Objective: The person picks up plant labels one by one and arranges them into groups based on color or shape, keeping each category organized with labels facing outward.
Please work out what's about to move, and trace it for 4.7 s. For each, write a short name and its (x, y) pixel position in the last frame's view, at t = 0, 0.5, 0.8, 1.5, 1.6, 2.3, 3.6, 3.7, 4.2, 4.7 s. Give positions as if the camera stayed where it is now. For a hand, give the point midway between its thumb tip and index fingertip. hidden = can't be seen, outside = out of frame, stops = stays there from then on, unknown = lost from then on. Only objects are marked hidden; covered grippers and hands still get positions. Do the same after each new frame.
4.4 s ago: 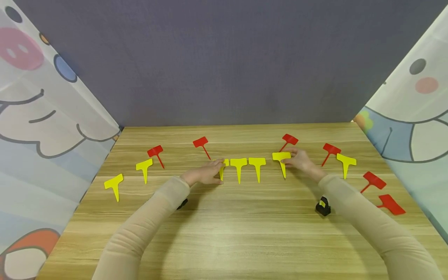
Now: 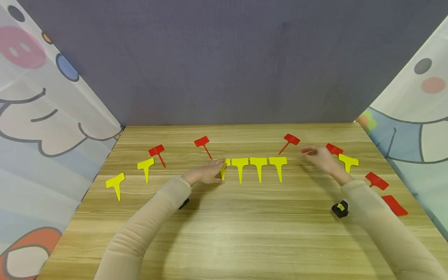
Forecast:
right hand: (305, 153) (320, 151) (330, 151) (347, 152) (348, 152) (353, 156) stops

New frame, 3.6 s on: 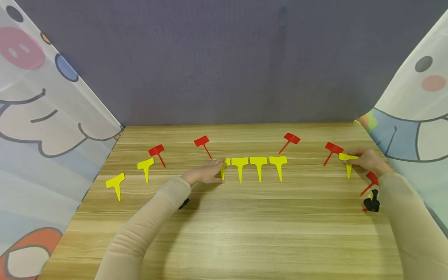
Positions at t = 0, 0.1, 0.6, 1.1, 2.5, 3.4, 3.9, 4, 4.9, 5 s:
yellow T-shaped plant label: (349, 162) (349, 162) (349, 162) (349, 163) (316, 159) (302, 160) (299, 162) stops
right hand: (353, 159) (353, 159) (352, 159) (352, 158) (321, 153) (307, 155) (303, 158) stops

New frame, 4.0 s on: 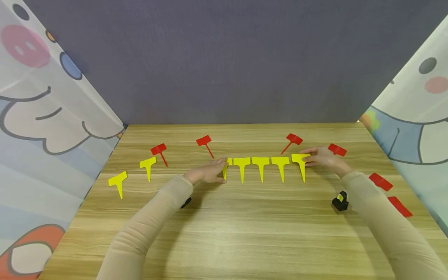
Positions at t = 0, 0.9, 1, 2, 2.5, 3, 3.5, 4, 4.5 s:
right hand: (305, 158) (304, 159) (304, 159) (300, 160) (306, 158) (308, 161) (306, 167) (304, 171) (305, 172)

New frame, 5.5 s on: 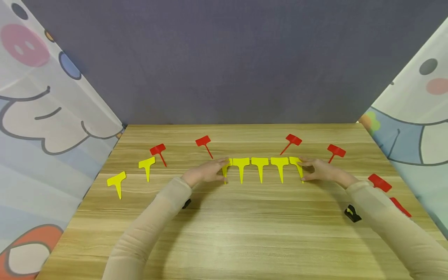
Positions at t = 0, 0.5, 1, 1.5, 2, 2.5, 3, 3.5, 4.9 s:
left hand: (228, 173) (215, 167) (189, 166) (164, 165) (150, 165) (145, 163) stops

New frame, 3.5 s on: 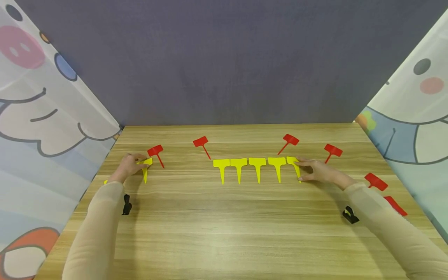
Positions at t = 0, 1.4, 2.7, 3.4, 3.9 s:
yellow T-shaped plant label: (145, 167) (144, 167) (161, 166) (183, 164) (193, 165)
left hand: (141, 163) (139, 165) (158, 160) (181, 159) (193, 160)

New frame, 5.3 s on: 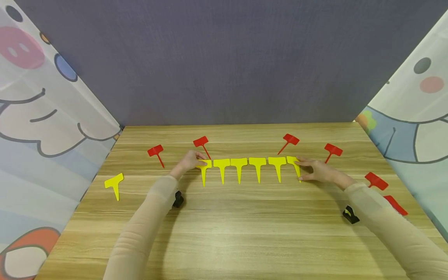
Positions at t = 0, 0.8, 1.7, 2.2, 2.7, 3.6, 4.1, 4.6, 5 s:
left hand: (204, 164) (205, 165) (178, 164) (147, 171) (128, 176) (110, 175) (110, 178) stops

